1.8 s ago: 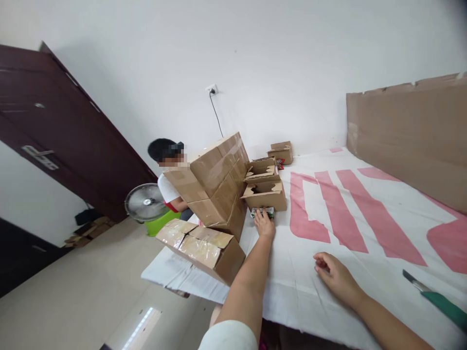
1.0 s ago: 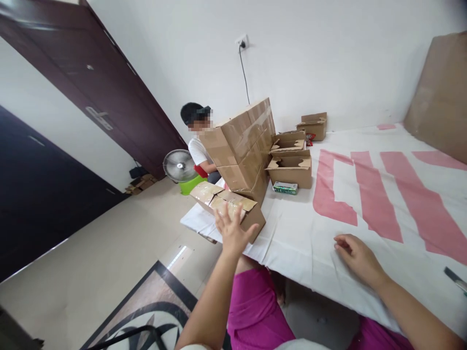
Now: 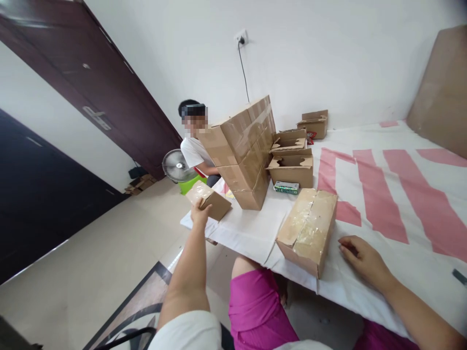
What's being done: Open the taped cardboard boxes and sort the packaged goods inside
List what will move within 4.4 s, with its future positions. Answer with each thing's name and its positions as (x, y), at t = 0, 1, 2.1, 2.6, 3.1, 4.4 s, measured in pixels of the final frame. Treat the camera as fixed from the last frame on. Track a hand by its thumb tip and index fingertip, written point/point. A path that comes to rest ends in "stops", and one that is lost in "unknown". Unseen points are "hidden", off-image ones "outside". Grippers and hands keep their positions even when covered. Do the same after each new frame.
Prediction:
small taped cardboard box: (308, 229) (308, 229) (358, 260) (349, 261) (358, 262) (364, 267)
small taped cardboard box: (209, 200) (246, 223) (237, 222) stops
green utility knife: (460, 278) (460, 278) (440, 237) (343, 241) hidden outside
left hand: (213, 203)/(202, 198) (231, 238)/(226, 228) (315, 271)/(315, 254) (315, 270)/(315, 253) (313, 268)/(314, 253) (291, 258)/(295, 247)
right hand: (341, 246)/(339, 243) (343, 247)/(339, 245) (457, 253)/(444, 227) (353, 255)/(329, 242) unknown

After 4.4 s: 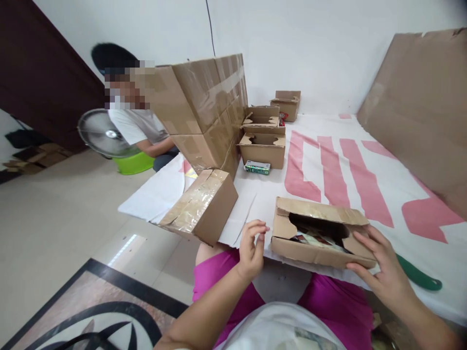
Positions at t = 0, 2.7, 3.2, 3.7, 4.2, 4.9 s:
small taped cardboard box: (321, 236) (317, 247) (290, 207) (275, 185) (275, 181) (261, 170)
white plastic packet: (315, 239) (306, 234) (336, 230) (365, 227) (335, 231) (335, 232)
right hand: (350, 258)/(353, 234) (328, 246)/(316, 244) unknown

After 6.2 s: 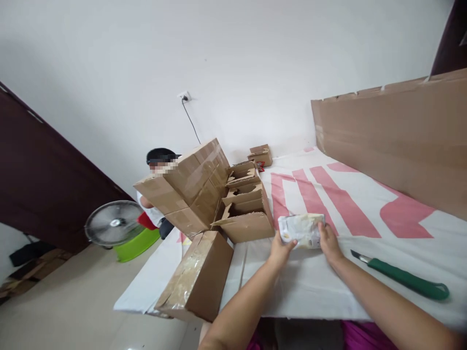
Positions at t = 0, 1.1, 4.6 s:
small taped cardboard box: (196, 275) (196, 275) (300, 264)
green utility knife: (401, 276) (401, 276) (358, 224)
white plastic packet: (301, 231) (246, 235) (237, 227)
left hand: (300, 241)/(290, 232) (258, 243)/(253, 236) (267, 274)/(260, 259)
right hand: (321, 221)/(316, 227) (301, 240)/(301, 239) (368, 235)/(358, 220)

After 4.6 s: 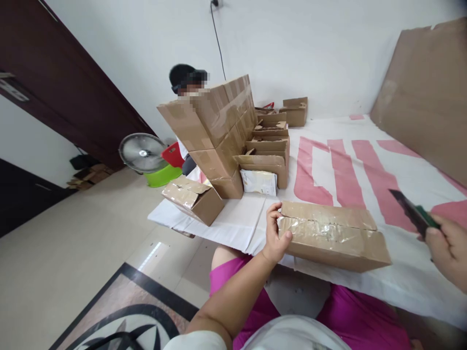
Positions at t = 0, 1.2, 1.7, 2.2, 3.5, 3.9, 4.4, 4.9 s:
green utility knife: (417, 216) (372, 225) (358, 226) (345, 226) (445, 231) (409, 259) (394, 276) (376, 259)
left hand: (292, 234)/(283, 218) (291, 233)/(285, 220) (291, 232)/(286, 221) (292, 231)/(288, 221) (291, 230)/(293, 212) (291, 228)/(296, 216) stops
right hand: (420, 230)/(413, 211) (404, 226)/(375, 216) unknown

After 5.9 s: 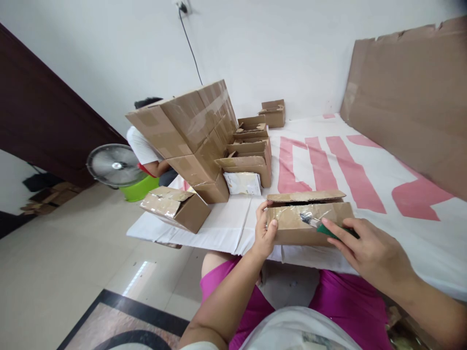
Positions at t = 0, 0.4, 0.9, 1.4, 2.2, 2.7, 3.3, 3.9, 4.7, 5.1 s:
small taped cardboard box: (308, 218) (305, 215) (310, 217) (309, 218) (314, 223) (321, 223) (316, 222) (317, 225) (318, 222) (320, 220)
green utility knife: (326, 227) (321, 226) (394, 215) (425, 246) stops
strip of clear tape: hidden hidden hidden (312, 216) (320, 215) (342, 200) (332, 203) (303, 205) (342, 210) outside
left hand: (274, 220)/(275, 206) (274, 220)/(273, 205) (276, 222)/(279, 211) (276, 222)/(280, 212) (288, 230)/(294, 224) (286, 231)/(284, 217) (294, 221)/(296, 207) (294, 225)/(295, 210) (291, 224)/(295, 208) (291, 222)/(294, 204)
right hand: (335, 237)/(323, 220) (327, 235)/(318, 214) (387, 223)/(390, 211) (345, 227)/(342, 221) (326, 209)/(325, 214) (358, 197)/(353, 187) (349, 210)/(335, 207) (308, 210)/(305, 207) (355, 219)/(345, 213) outside

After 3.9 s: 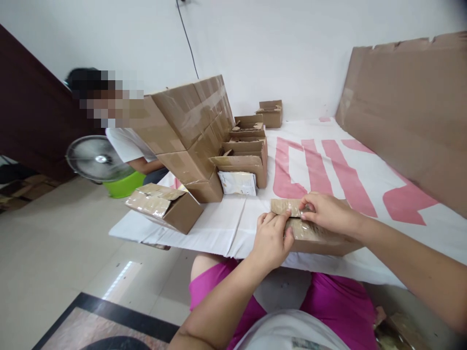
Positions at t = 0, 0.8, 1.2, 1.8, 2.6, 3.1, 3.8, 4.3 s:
small taped cardboard box: (314, 228) (315, 226) (316, 224) (319, 226) (315, 221) (321, 240) (312, 220) (240, 185)
colorful blue-edged packet: hidden hidden hidden hidden (307, 215) (303, 223) (311, 196) (326, 224)
strip of clear tape: (299, 208) (338, 214) (456, 275) outside hidden hidden hidden hidden
left hand: (290, 228)/(292, 213) (287, 228)/(292, 211) (287, 225)/(291, 207) (288, 226)/(292, 206) (289, 231)/(290, 214) (289, 263)/(303, 265) (258, 240)/(278, 222) (214, 205)/(215, 197)
right hand: (304, 213)/(302, 211) (351, 223)/(341, 218) outside (463, 288)/outside (450, 260)/(447, 258) (316, 229)/(308, 219) (348, 195)/(341, 196) (344, 222)/(341, 224)

